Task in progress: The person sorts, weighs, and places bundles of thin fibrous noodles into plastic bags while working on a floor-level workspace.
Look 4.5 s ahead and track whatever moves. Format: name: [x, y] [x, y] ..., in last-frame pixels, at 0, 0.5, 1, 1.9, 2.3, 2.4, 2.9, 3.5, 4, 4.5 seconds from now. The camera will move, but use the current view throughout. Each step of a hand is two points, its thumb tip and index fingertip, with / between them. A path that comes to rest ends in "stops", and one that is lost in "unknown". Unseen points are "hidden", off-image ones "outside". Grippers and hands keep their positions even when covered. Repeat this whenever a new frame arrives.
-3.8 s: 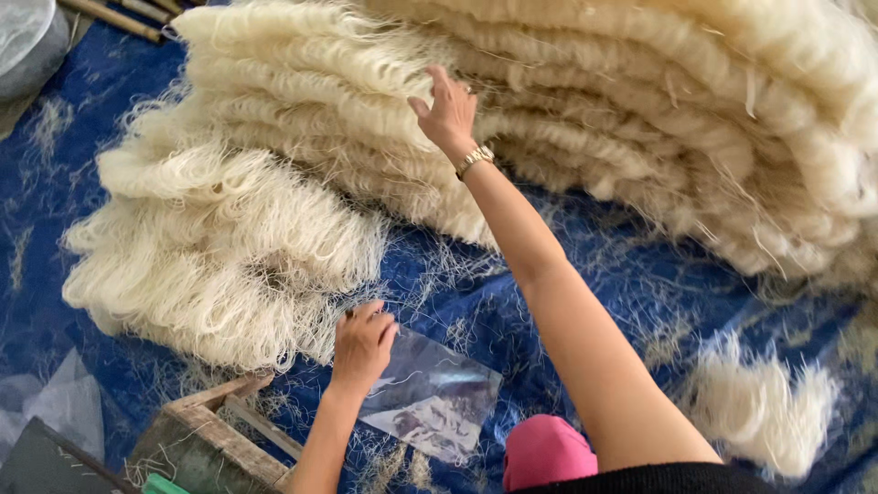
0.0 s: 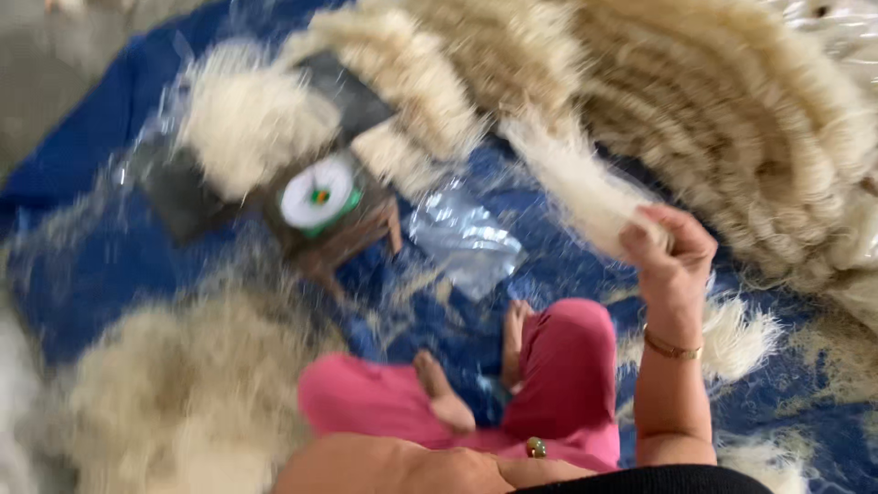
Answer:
large bundle of dried noodles: [250, 121] [250, 121] [250, 121] [250, 121] [250, 121] [250, 121] [250, 121] [236, 126] [252, 102] [252, 102]
handful of long dried noodles: [587, 185] [417, 56] [158, 11] [178, 66] [177, 62] [185, 65] hidden hidden hidden hidden
right hand: [632, 237]/[643, 224] [464, 102]/[472, 63] [152, 72]/[146, 19] [235, 66]/[222, 1] [210, 92]/[204, 15] [207, 100]/[205, 18] [223, 52]/[258, 80] [227, 38]/outside [343, 31]/[352, 18] [649, 190]/[653, 178]

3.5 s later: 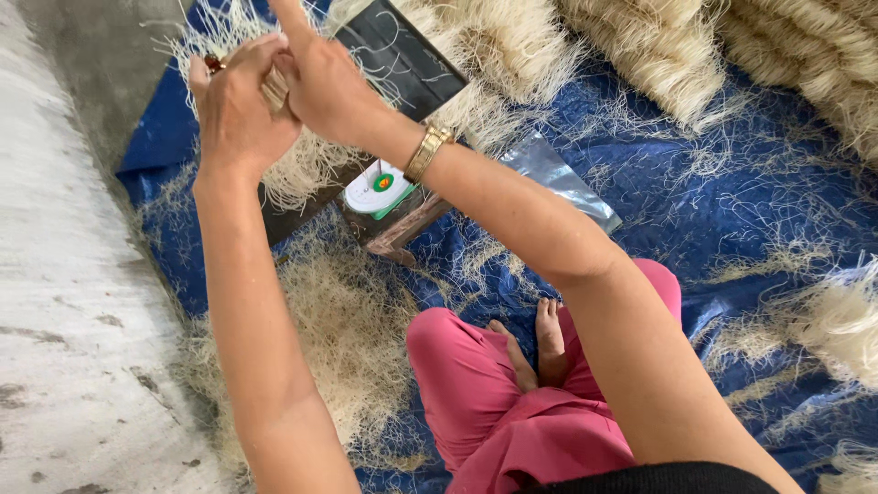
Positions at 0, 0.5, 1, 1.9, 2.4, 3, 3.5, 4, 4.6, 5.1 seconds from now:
large bundle of dried noodles: [295, 144] [309, 108] stops
small tuft of dried noodles: hidden hidden hidden [715, 91] [759, 98] outside [739, 127] [795, 174] outside [287, 67]
left hand: [300, 91]/[295, 60] [280, 80]/[251, 46] [384, 215]/[376, 198] [675, 125]/[691, 117] [691, 133]/[717, 118] [695, 123]/[722, 110] [603, 214]/[624, 206] [493, 302]/[493, 273] [242, 208]/[225, 189] [256, 113]/[217, 88]
right hand: [274, 54]/outside [385, 38]/[393, 23] [793, 159]/[801, 140] [685, 114]/[744, 76] [735, 116]/[737, 97] outside [714, 161]/[706, 143] [785, 185]/[799, 166] outside [323, 82]/[303, 43]

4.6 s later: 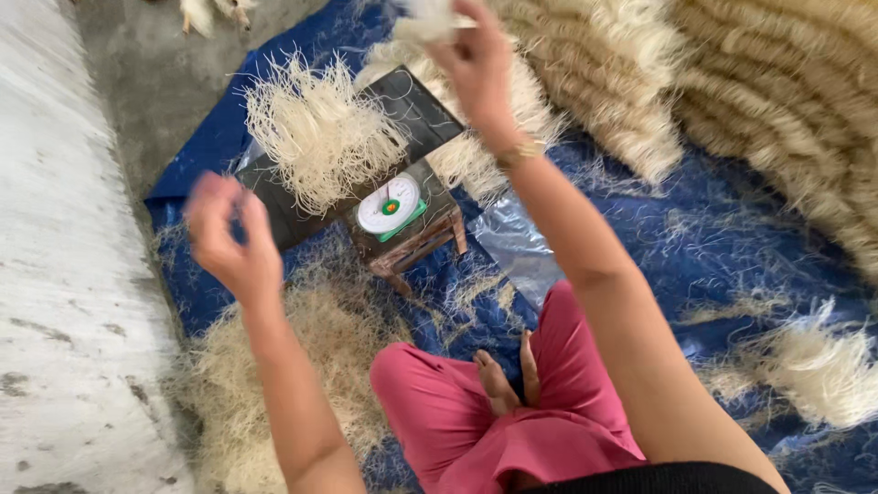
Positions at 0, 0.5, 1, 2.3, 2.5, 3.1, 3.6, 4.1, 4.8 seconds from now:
small tuft of dried noodles: [431, 19] [311, 106] hidden hidden hidden hidden hidden hidden hidden
left hand: [261, 205]/[250, 189] [282, 138]/[254, 120] [258, 134]/[234, 126] [298, 156]/[286, 133] [300, 161]/[283, 133] [267, 134]/[246, 109] [184, 136]/[178, 127] [209, 133]/[229, 169] [294, 130]/[309, 127]
right hand: [434, 51]/[454, 9] [338, 120]/[326, 90] [338, 101]/[331, 75] [343, 127]/[334, 105] [346, 134]/[333, 107] [365, 121]/[350, 66] [371, 83]/[353, 63] [357, 78]/[390, 67] [319, 106]/[347, 93]

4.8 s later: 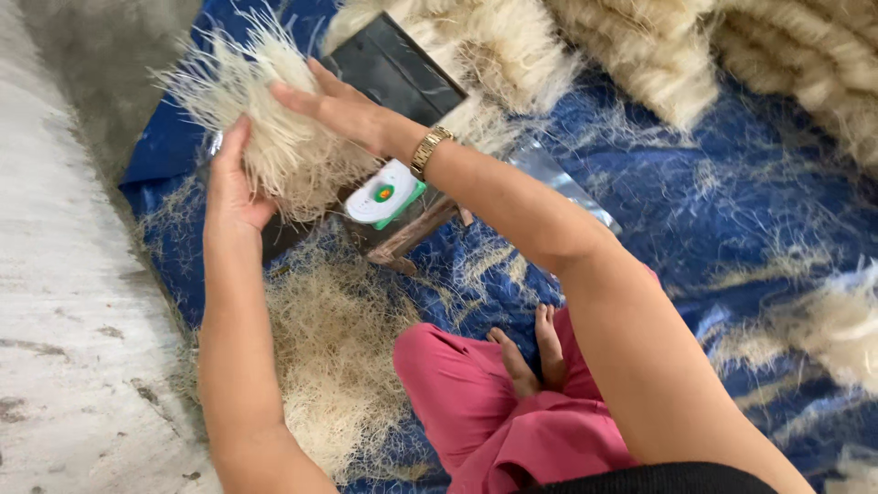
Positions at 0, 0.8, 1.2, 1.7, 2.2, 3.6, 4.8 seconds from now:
large bundle of dried noodles: [285, 130] outside outside [810, 444] [809, 422] hidden hidden
left hand: [248, 118]/[269, 108] outside outside [789, 473]/[795, 437] [796, 457]/[763, 401] [586, 256]/[577, 254] [446, 129]/[448, 132]
right hand: [271, 92]/[310, 61] outside outside [797, 464]/[851, 461] [815, 476]/[873, 473] [494, 172]/[474, 156] [484, 148]/[474, 143]

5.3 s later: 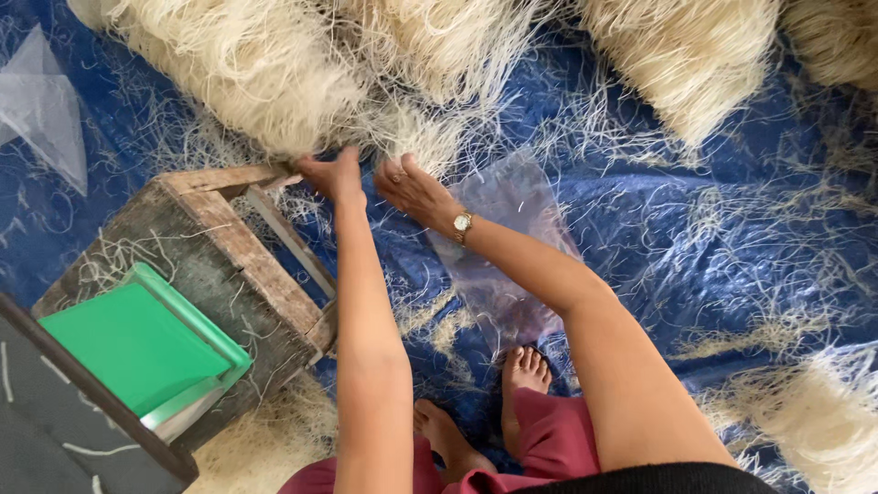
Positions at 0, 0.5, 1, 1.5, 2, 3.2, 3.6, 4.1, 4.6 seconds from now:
flat bunch of dried noodles: [414, 137] [413, 139] [480, 87] [294, 140] outside outside outside outside outside
left hand: [346, 139]/[303, 149] [353, 134]/[329, 141] [345, 139]/[325, 144] [442, 338]/[437, 317] outside outside outside outside outside
right hand: [398, 189]/[375, 179] [427, 189]/[404, 187] [499, 142]/[487, 135] [333, 242]/[218, 328] outside outside outside outside outside

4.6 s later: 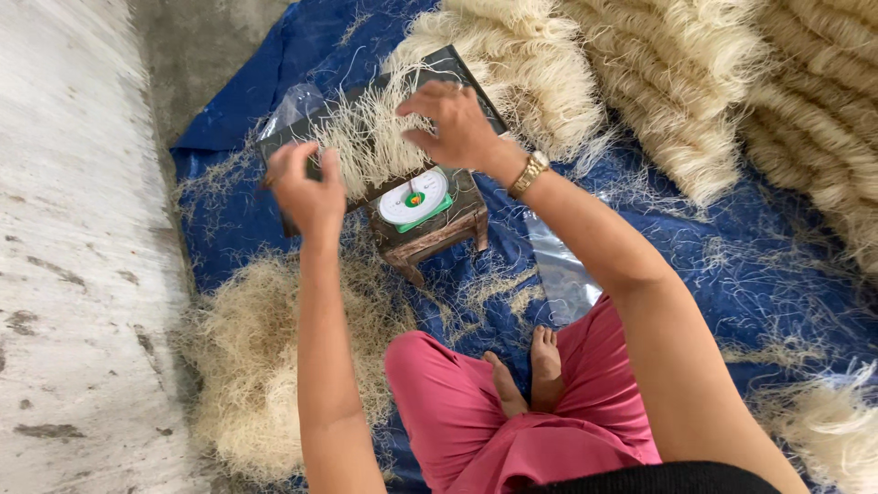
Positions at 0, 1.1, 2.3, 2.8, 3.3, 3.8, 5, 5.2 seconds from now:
clump of tangled noodles: hidden hidden [219, 396] [206, 363] [126, 236] [250, 56] [372, 111] [372, 111]
left hand: [337, 158]/[328, 155] [306, 373]/[239, 385] [230, 400]/[197, 384] [285, 394]/[194, 400] [287, 392]/[230, 404] [252, 302]/[232, 281] [312, 203]/[295, 162] [289, 273]/[269, 246]
right hand: [405, 142]/[394, 124] [672, 220]/[669, 211] [235, 457]/[144, 376] [242, 379]/[216, 339] [138, 279]/[123, 226] [339, 61]/[275, 35] [411, 104]/[393, 94] [498, 108]/[501, 121]

